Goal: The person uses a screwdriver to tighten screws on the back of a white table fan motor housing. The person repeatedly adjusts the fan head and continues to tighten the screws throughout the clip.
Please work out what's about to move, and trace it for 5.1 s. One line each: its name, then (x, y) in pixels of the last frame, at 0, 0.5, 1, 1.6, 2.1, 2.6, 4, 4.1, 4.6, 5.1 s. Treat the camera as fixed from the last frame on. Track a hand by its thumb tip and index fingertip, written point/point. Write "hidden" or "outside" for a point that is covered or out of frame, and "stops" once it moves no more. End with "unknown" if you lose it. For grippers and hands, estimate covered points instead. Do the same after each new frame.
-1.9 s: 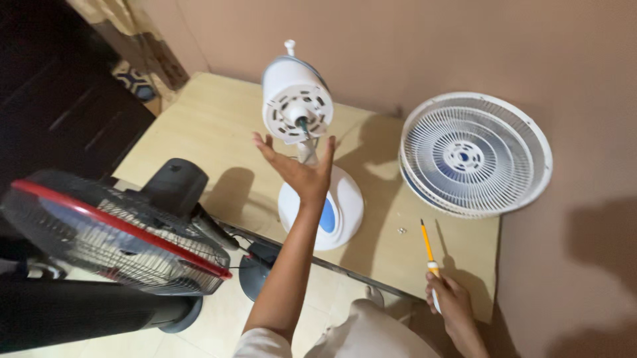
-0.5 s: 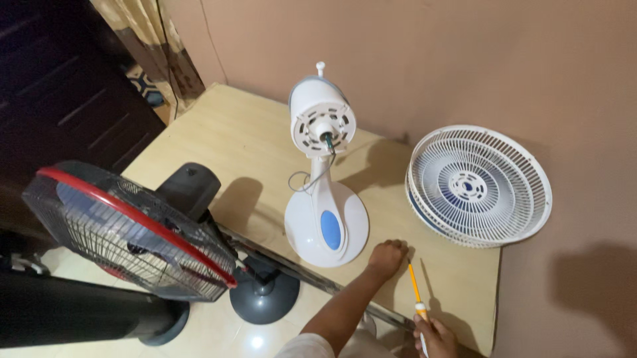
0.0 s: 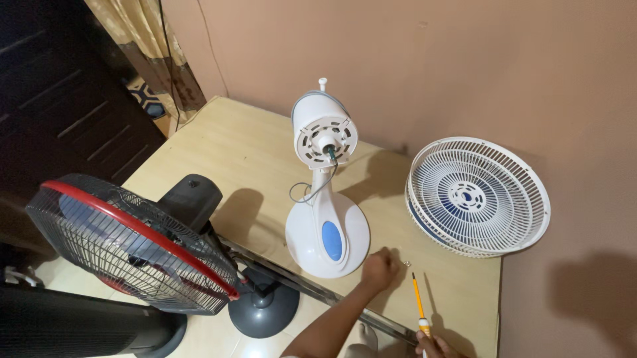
orange and white screwdriver: (423, 320) (387, 309) (360, 319) (357, 305) (368, 298) (369, 276) (350, 210) (349, 208) (345, 197) (342, 185)
small metal screw: hidden (360, 256) (317, 266) (312, 253) (330, 237) (332, 213) (316, 156) (316, 155) (315, 149) (311, 140)
left hand: (396, 259)/(390, 259) (350, 258)/(356, 257) (311, 264)/(318, 261) (304, 248)/(315, 248) (323, 232)/(332, 236) (323, 214)/(339, 208) (339, 149)/(282, 117) stops
right hand: (411, 318)/(413, 332) (391, 325)/(387, 326) (359, 337)/(358, 333) (359, 322)/(358, 317) (382, 310)/(367, 322) (381, 289)/(370, 294) (357, 234)/(367, 216) (356, 233)/(366, 214) (353, 222)/(361, 203) (349, 210)/(356, 190)

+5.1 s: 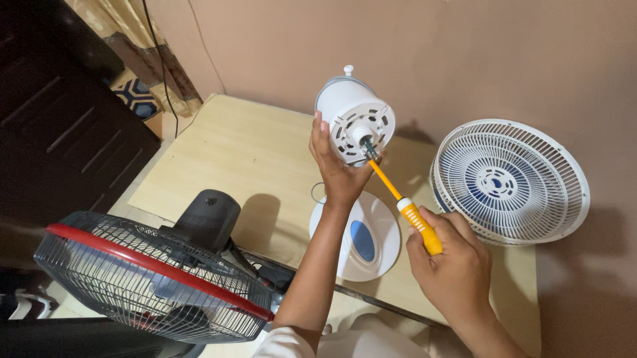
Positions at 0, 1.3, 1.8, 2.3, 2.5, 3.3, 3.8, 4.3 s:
orange and white screwdriver: (404, 204) (401, 196) (397, 195) (392, 197) stops
right hand: (416, 232)/(422, 209) (414, 225)/(418, 202) (410, 224)/(415, 201) (405, 219)/(407, 203) (389, 231)/(397, 209) (401, 229)/(395, 218) (398, 234)/(387, 221) (408, 232)/(397, 218)

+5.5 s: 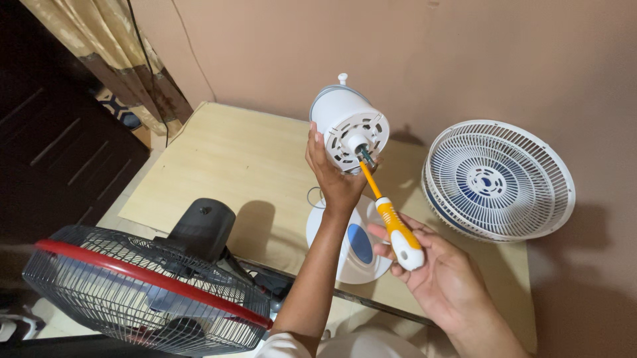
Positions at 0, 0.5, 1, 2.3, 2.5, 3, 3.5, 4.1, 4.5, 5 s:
right hand: (418, 230)/(390, 210) (421, 230)/(395, 214) (419, 234)/(400, 224) (420, 235)/(392, 230) (430, 227)/(395, 221) (417, 229)/(384, 231) (401, 232)/(389, 229) (400, 236)/(390, 220) (416, 228)/(393, 221) (414, 228)/(395, 218)

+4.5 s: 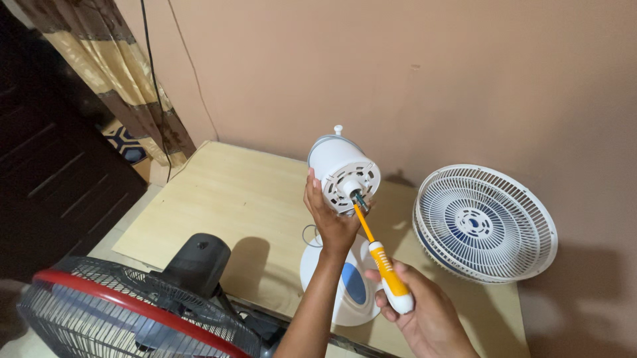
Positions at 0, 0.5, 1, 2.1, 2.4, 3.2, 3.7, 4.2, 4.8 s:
orange and white screwdriver: (376, 248) (377, 247) (383, 243) (384, 251) (387, 249) (383, 251) (382, 251) (379, 255) (456, 320)
left hand: (372, 201)/(316, 181) (371, 198)/(315, 179) (371, 196)/(317, 176) (370, 194)/(318, 176) (372, 196)/(318, 175) (370, 197)/(316, 177) (371, 197)/(320, 178) (375, 199)/(324, 180) (384, 232)/(328, 228)
right hand: (406, 270)/(384, 263) (405, 270)/(387, 259) (393, 269)/(402, 247) (412, 268)/(395, 269) (397, 279)/(408, 266) (386, 285)/(398, 256) (400, 270)/(376, 263) (400, 273)/(370, 264) (474, 353)/(446, 331)

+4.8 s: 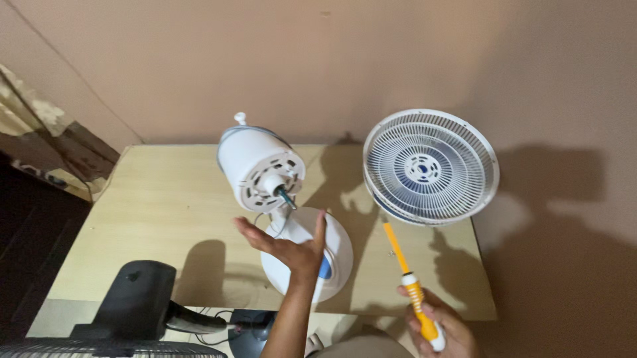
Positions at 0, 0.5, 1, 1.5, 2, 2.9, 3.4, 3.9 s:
orange and white screwdriver: (409, 279) (455, 307) (451, 304) (432, 302) (422, 303) (361, 237) (347, 229) (340, 230)
small metal screw: (391, 254) (391, 254) (392, 256) (394, 260) (380, 263) (308, 190) (293, 183) (289, 189)
left hand: (320, 216)/(251, 233) (392, 254)/(396, 245) (389, 255)/(387, 251) (384, 254)/(390, 253) (371, 259)/(380, 258) (307, 198)/(313, 190) (300, 196)/(305, 187) (307, 211)/(309, 202)
right hand: (428, 309)/(403, 292) (459, 325)/(449, 316) (458, 319)/(449, 321) (447, 320)/(436, 305) (436, 321)/(423, 307) (375, 263)/(371, 248) (354, 253)/(358, 232) (351, 259)/(354, 230)

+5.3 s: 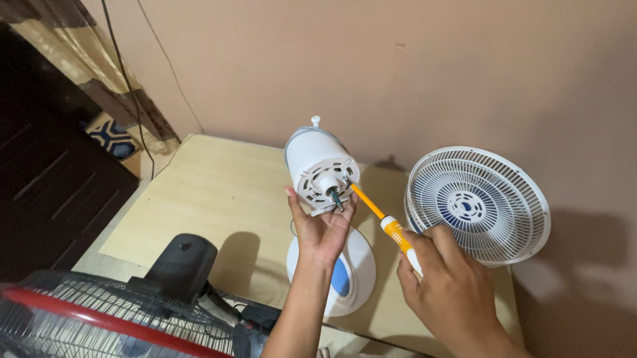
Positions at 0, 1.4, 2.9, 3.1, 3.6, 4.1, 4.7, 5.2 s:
left hand: (285, 190)/(326, 177) (354, 184)/(297, 169) (353, 191)/(307, 167) (357, 196)/(302, 169) (351, 200)/(297, 174) stops
right hand: (403, 259)/(408, 234) (392, 258)/(397, 234) (399, 256)/(404, 232) (401, 258)/(408, 234) (404, 254)/(411, 237) (405, 260)/(396, 250) (414, 256)/(402, 256) (409, 263)/(398, 257)

